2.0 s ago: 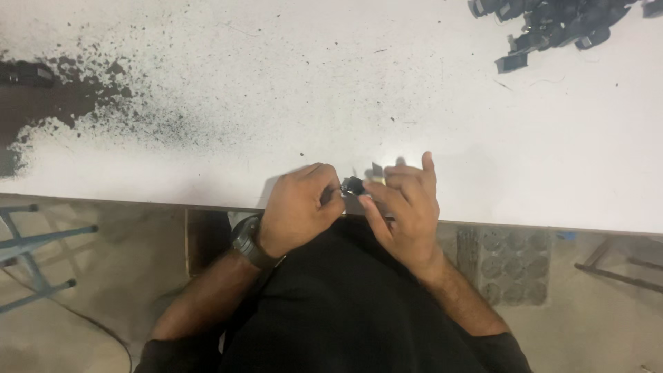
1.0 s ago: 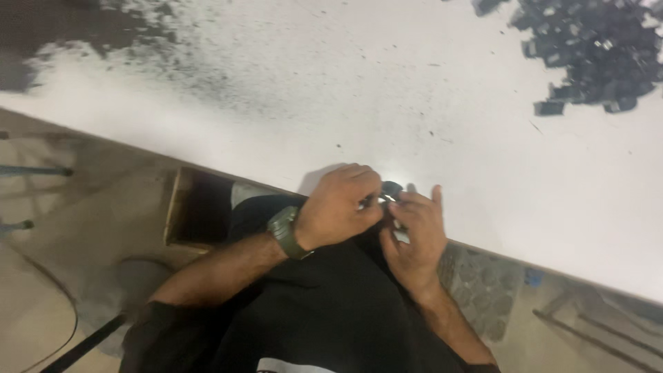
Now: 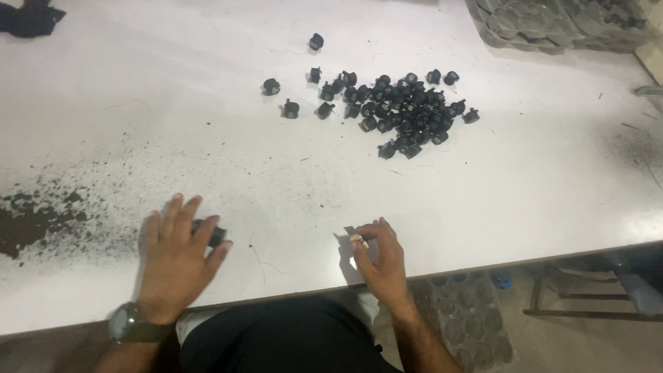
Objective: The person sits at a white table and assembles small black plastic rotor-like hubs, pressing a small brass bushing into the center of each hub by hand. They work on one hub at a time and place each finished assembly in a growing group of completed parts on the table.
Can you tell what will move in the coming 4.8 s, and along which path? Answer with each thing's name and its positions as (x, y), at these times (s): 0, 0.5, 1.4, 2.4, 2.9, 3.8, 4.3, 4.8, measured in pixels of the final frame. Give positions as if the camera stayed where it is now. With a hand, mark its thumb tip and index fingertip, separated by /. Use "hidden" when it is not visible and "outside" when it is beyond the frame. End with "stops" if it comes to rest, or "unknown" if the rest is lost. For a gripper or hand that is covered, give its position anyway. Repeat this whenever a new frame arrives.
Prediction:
small cutter with pale yellow handle: (356, 238) (346, 245) (318, 257) (325, 258) (328, 280) (325, 298) (325, 292) (327, 300)
black plastic hub: (215, 236) (280, 256) (305, 277) (307, 268) (305, 267) (306, 272) stops
black plastic hub: (198, 228) (228, 237) stops
left hand: (230, 242)/(216, 210) (281, 276)/(292, 246) (294, 290)/(302, 270) (294, 288)/(294, 277) (299, 284)/(294, 272) (301, 286)/(300, 279) (298, 286)/(296, 279) (304, 284)/(303, 280)
right hand: (357, 244)/(359, 234) (349, 256)/(339, 252) (308, 287)/(311, 265) (305, 281)/(320, 267) (325, 283)/(331, 271) (314, 291)/(317, 285) stops

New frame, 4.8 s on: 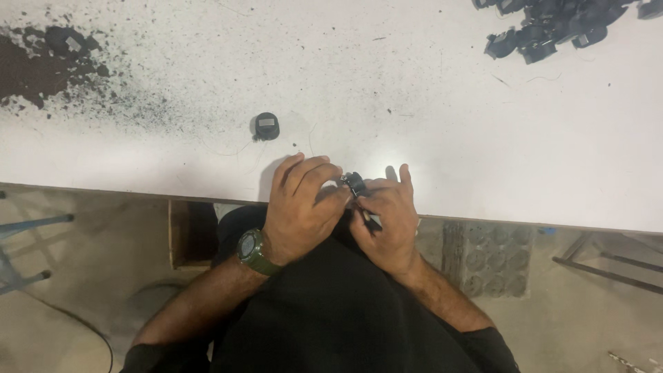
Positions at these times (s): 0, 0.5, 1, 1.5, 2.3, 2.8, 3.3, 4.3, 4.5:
small cutter with pale yellow handle: (368, 218) (362, 209) (367, 205) (376, 165) (370, 170) stops
left hand: (346, 196)/(346, 192) (339, 194)/(340, 187) (337, 194)/(336, 185) (337, 188)/(340, 178) (333, 189)/(334, 185) (328, 189)/(327, 189) (329, 186)/(330, 186) (339, 195)/(345, 182) (338, 196)/(337, 185)
right hand: (357, 205)/(363, 201) (358, 209)/(363, 210) (361, 200)/(363, 197) (353, 195)/(362, 174) (350, 201)/(359, 181) (344, 202)/(359, 185) (343, 200)/(361, 185) (353, 205)/(363, 184) (356, 204)/(364, 186)

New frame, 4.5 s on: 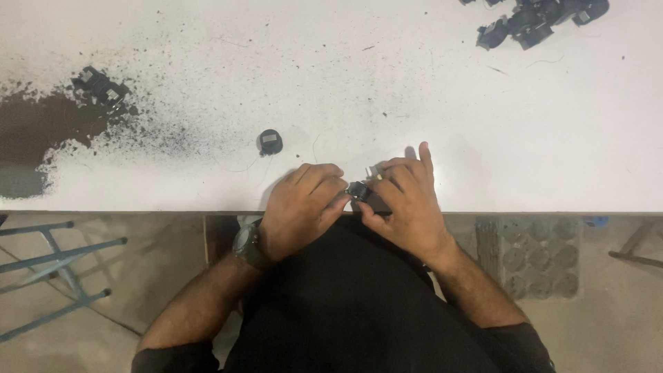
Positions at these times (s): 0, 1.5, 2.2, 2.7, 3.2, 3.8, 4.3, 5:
small cutter with pale yellow handle: (374, 172) (380, 197) (370, 221) (367, 220) (366, 219) (374, 169) (366, 176) (365, 218)
black plastic hub: (270, 142) (349, 190) (350, 192) (347, 193) (347, 191) (347, 187) (347, 192) (349, 198)
left hand: (344, 202)/(341, 191) (340, 205)/(335, 197) (344, 207)/(341, 203) (343, 208)/(339, 205) (340, 201)/(335, 200) (331, 192)/(331, 182) (328, 202)/(329, 198) (340, 204)/(331, 200)
right hand: (363, 208)/(369, 189) (371, 208)/(367, 199) (358, 214)/(360, 208) (358, 212)/(361, 207) (363, 214)/(361, 213) (355, 205)/(365, 180) (349, 206)/(357, 185) (360, 218)/(364, 207)

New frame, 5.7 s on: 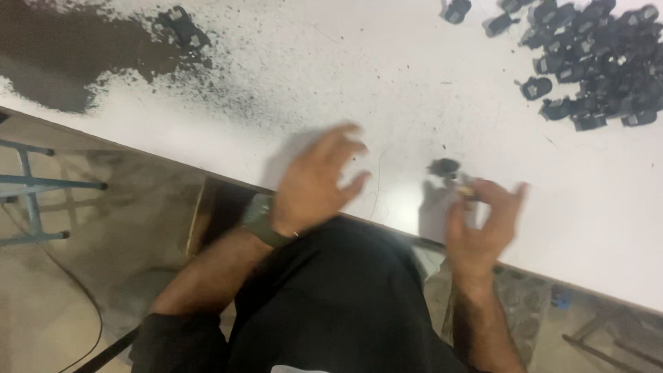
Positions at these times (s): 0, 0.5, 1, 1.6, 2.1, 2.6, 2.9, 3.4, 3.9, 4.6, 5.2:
small cutter with pale yellow handle: (464, 191) (435, 201) (458, 210) (406, 189) (398, 197) (389, 238) (389, 236) (388, 239) (386, 239) (397, 192) (390, 197)
black plastic hub: hidden hidden (370, 162) (388, 197) (393, 205) (384, 205) (383, 204) (385, 205) (382, 207) (381, 201) (384, 207)
left hand: (362, 168)/(355, 145) (314, 76)/(310, 22) (363, 147)/(360, 111) (380, 210)/(378, 180) (367, 217)/(376, 205) (365, 217)/(367, 210) (362, 218)/(365, 212) (367, 215)/(366, 210) (364, 216)/(367, 211) (358, 202)/(360, 195) (362, 214)/(365, 208)
right hand: (459, 198)/(469, 192) (437, 209)/(445, 196) (455, 218)/(463, 211) (374, 222)/(396, 194) (377, 221)/(394, 205) (381, 234)/(391, 225) (380, 228)/(389, 224) (378, 231)/(385, 225) (379, 230)/(382, 230) (371, 219)/(383, 195) (366, 224)/(380, 204)

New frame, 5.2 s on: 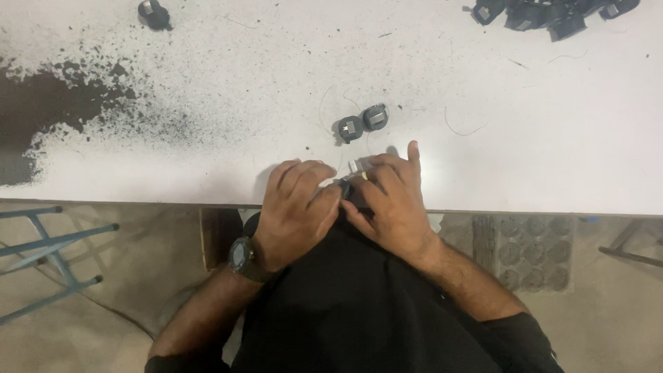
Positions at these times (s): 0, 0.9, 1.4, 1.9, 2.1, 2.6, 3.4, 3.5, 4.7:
small cutter with pale yellow handle: (362, 171) (373, 218) (430, 162) (379, 164) (384, 170) (389, 216) (379, 222) (379, 223) (378, 168)
black plastic hub: (345, 189) (352, 191) (439, 102) stops
black plastic hub: (350, 128) (350, 128) (352, 126) (367, 187) (367, 188) (361, 189) (361, 192) (361, 191) (362, 186)
left hand: (334, 197)/(333, 191) (347, 201)/(339, 198) (350, 143)/(351, 110) (345, 203)/(363, 181) (350, 202)/(356, 186) (351, 206)/(350, 202) (353, 203)/(350, 201) (351, 201)/(349, 198) (348, 189)/(346, 184)
right hand: (346, 205)/(352, 181) (365, 212)/(367, 206) (427, 170)/(425, 162) (360, 198)/(370, 173) (363, 202)/(377, 180) (382, 213)/(387, 207) (368, 215)/(371, 209) (368, 214)/(371, 209) (358, 201)/(365, 177)

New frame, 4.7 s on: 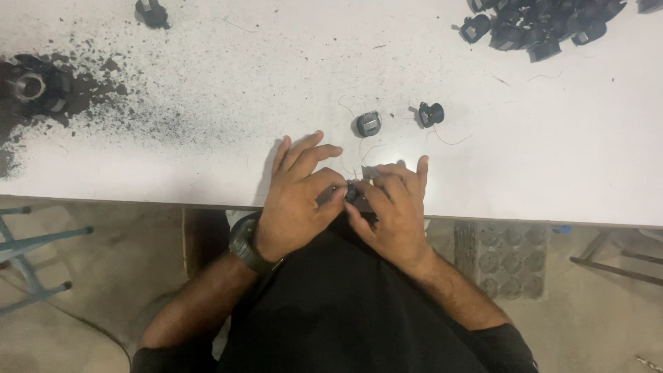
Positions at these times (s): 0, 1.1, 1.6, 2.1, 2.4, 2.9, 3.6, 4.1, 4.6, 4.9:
small cutter with pale yellow handle: (369, 175) (365, 222) (372, 223) (420, 178) (358, 165) (370, 176) (366, 221) stops
black plastic hub: (353, 192) (352, 198) (358, 195) (469, 133) stops
black plastic hub: (368, 124) (368, 124) (368, 124) (361, 151) (340, 190) (350, 188) (347, 190) stops
left hand: (340, 194)/(338, 189) (338, 204)/(332, 201) (348, 201)/(341, 198) (358, 160)/(363, 137) (323, 195)/(342, 182) (337, 208)/(339, 194) (336, 208)/(335, 202) (342, 204)/(340, 201) (334, 202)/(333, 198) (334, 203)/(335, 197)
right hand: (349, 207)/(356, 183) (358, 221)/(365, 211) (365, 214)/(365, 206) (418, 187)/(410, 179) (352, 206)/(351, 175) (349, 203)/(365, 185) (355, 213)/(361, 206) (351, 214)/(357, 210) (355, 215)/(356, 214) (353, 211)/(352, 212)

